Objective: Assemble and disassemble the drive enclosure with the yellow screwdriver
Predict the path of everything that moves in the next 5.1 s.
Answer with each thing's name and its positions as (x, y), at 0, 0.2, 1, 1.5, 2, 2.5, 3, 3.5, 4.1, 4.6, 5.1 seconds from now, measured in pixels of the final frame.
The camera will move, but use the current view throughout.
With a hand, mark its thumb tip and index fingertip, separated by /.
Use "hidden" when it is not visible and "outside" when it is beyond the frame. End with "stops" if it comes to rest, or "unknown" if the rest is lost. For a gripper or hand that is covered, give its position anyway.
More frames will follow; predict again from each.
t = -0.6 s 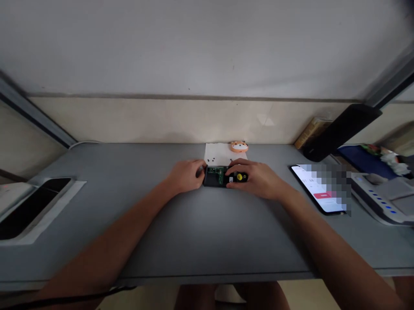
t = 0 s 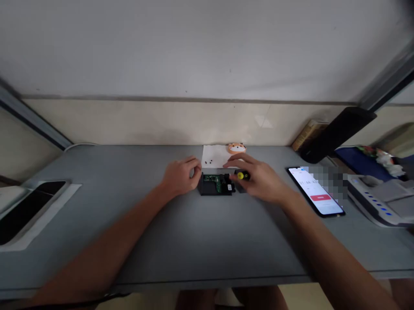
yellow and black screwdriver: (243, 176) (271, 161) (250, 159) (254, 158) (254, 160) (251, 163) (249, 165) (253, 167) (251, 168) (248, 163) (240, 158)
tiny black screw: hidden (229, 162) (229, 162) (224, 162) (226, 169) (221, 174) hidden hidden hidden hidden hidden
left hand: (198, 169)/(201, 173) (219, 185)/(223, 173) (221, 192)/(227, 173) (221, 195)/(222, 182) (221, 195)/(214, 185) (220, 180)/(220, 177) (219, 175)/(217, 178) (228, 189)/(223, 179) (225, 196)/(227, 174) (225, 195)/(229, 177) (226, 194)/(224, 182)
right hand: (232, 176)/(223, 169) (268, 142)/(255, 148) (250, 144)/(247, 159) (268, 138)/(255, 155) (266, 140)/(258, 155) (262, 137)/(254, 156) (253, 141)/(248, 162) (254, 145)/(257, 164) (247, 147)/(250, 165) (241, 146)/(246, 161) (232, 139)/(232, 150)

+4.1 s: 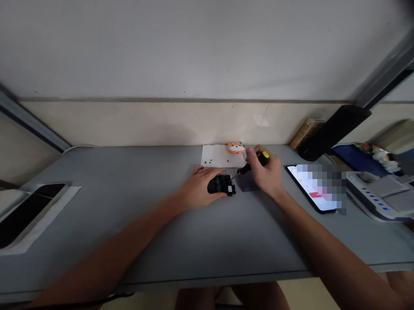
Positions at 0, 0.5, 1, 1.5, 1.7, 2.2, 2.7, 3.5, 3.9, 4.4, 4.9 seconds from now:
yellow and black screwdriver: (250, 166) (247, 162) (239, 156) (236, 158) (239, 159) (243, 159) (243, 157) (243, 159) (243, 158) (240, 156) (246, 154)
left hand: (225, 194)/(227, 173) (225, 193)/(228, 176) (226, 193)/(224, 181) (226, 193)/(222, 183) stops
right hand: (246, 146)/(249, 163) (240, 144)/(245, 160) (231, 137)/(231, 148) (247, 132)/(235, 151) (242, 138)/(241, 152) (246, 134)/(245, 151) (248, 133)/(247, 149) (247, 130)/(247, 150) (245, 134)/(248, 148) (249, 130)/(245, 142) (255, 125)/(243, 140)

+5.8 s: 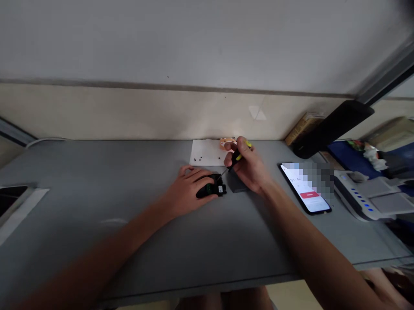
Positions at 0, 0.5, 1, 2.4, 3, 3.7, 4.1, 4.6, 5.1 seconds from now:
yellow and black screwdriver: (235, 158) (232, 155) (236, 160) (232, 158) (232, 158) (233, 157) (235, 156) (231, 156) (226, 158)
tiny black screw: (219, 158) (219, 158) (219, 158) (204, 169) (204, 171) hidden hidden hidden hidden
left hand: (216, 193)/(213, 186) (215, 193)/(214, 185) (214, 192)/(214, 185) (200, 169)/(203, 171) (200, 170)/(202, 173) (203, 173)/(205, 175) (200, 173)/(202, 174) (201, 171)/(201, 173) (189, 165)/(194, 166)
right hand: (239, 136)/(239, 150) (246, 128)/(232, 141) (233, 138)/(233, 154) (241, 132)/(234, 153) (240, 133)/(234, 153) (238, 134)/(234, 156) (241, 132)/(235, 155) (232, 142)/(233, 150) (221, 149)/(225, 153)

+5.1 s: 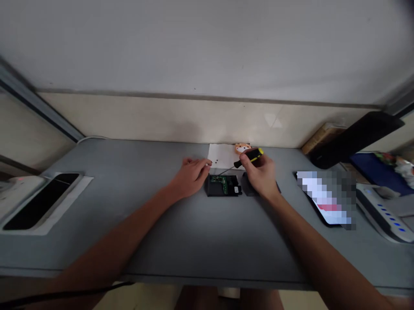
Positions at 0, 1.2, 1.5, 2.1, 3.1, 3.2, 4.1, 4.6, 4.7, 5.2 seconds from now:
yellow and black screwdriver: (242, 162) (238, 163) (225, 160) (226, 160) (229, 158) (229, 158) (230, 159) (232, 158) (233, 161) (234, 155)
left hand: (207, 166)/(211, 168) (209, 175)/(214, 178) stops
right hand: (238, 154)/(242, 158) (230, 161)/(234, 162) (214, 155)/(220, 163) (217, 152)/(217, 155) (244, 139)/(233, 151) (241, 140)/(232, 151) (235, 141)/(237, 151) (246, 135)/(240, 146) (240, 139)/(244, 150) (245, 135)/(230, 144)

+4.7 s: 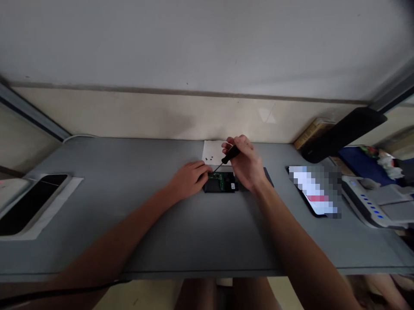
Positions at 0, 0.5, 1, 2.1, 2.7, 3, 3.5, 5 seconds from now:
yellow and black screwdriver: (228, 158) (229, 152) (232, 153) (232, 153) (235, 151) (234, 150) (238, 154) (254, 142)
right hand: (234, 136)/(238, 147) (239, 131)/(224, 141) (246, 131)/(229, 142) (238, 138)/(232, 152) (225, 144)/(231, 151) (243, 138)/(229, 146) (228, 142)/(233, 155) (248, 136)/(240, 139)

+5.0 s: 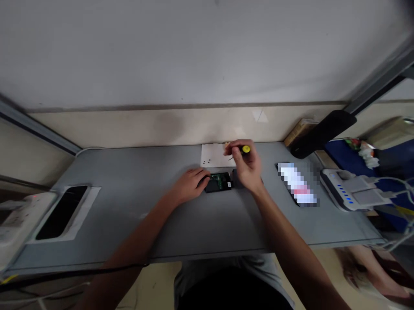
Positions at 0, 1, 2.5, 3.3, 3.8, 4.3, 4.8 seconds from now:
yellow and black screwdriver: (241, 152) (238, 180) (232, 157) (235, 167) (234, 167) (235, 165) (232, 159)
dark gray enclosure cover: (245, 179) (230, 182) (222, 173) stops
left hand: (208, 178)/(210, 178) (213, 194)/(217, 171) (209, 176)/(213, 180) (206, 182)/(213, 175) (208, 181)/(213, 178) stops
right hand: (235, 148)/(230, 150) (238, 194)/(227, 181) (243, 149)/(234, 155) (247, 149)/(239, 160) (247, 149)/(238, 160) (248, 149)/(239, 160) (242, 150)/(235, 156)

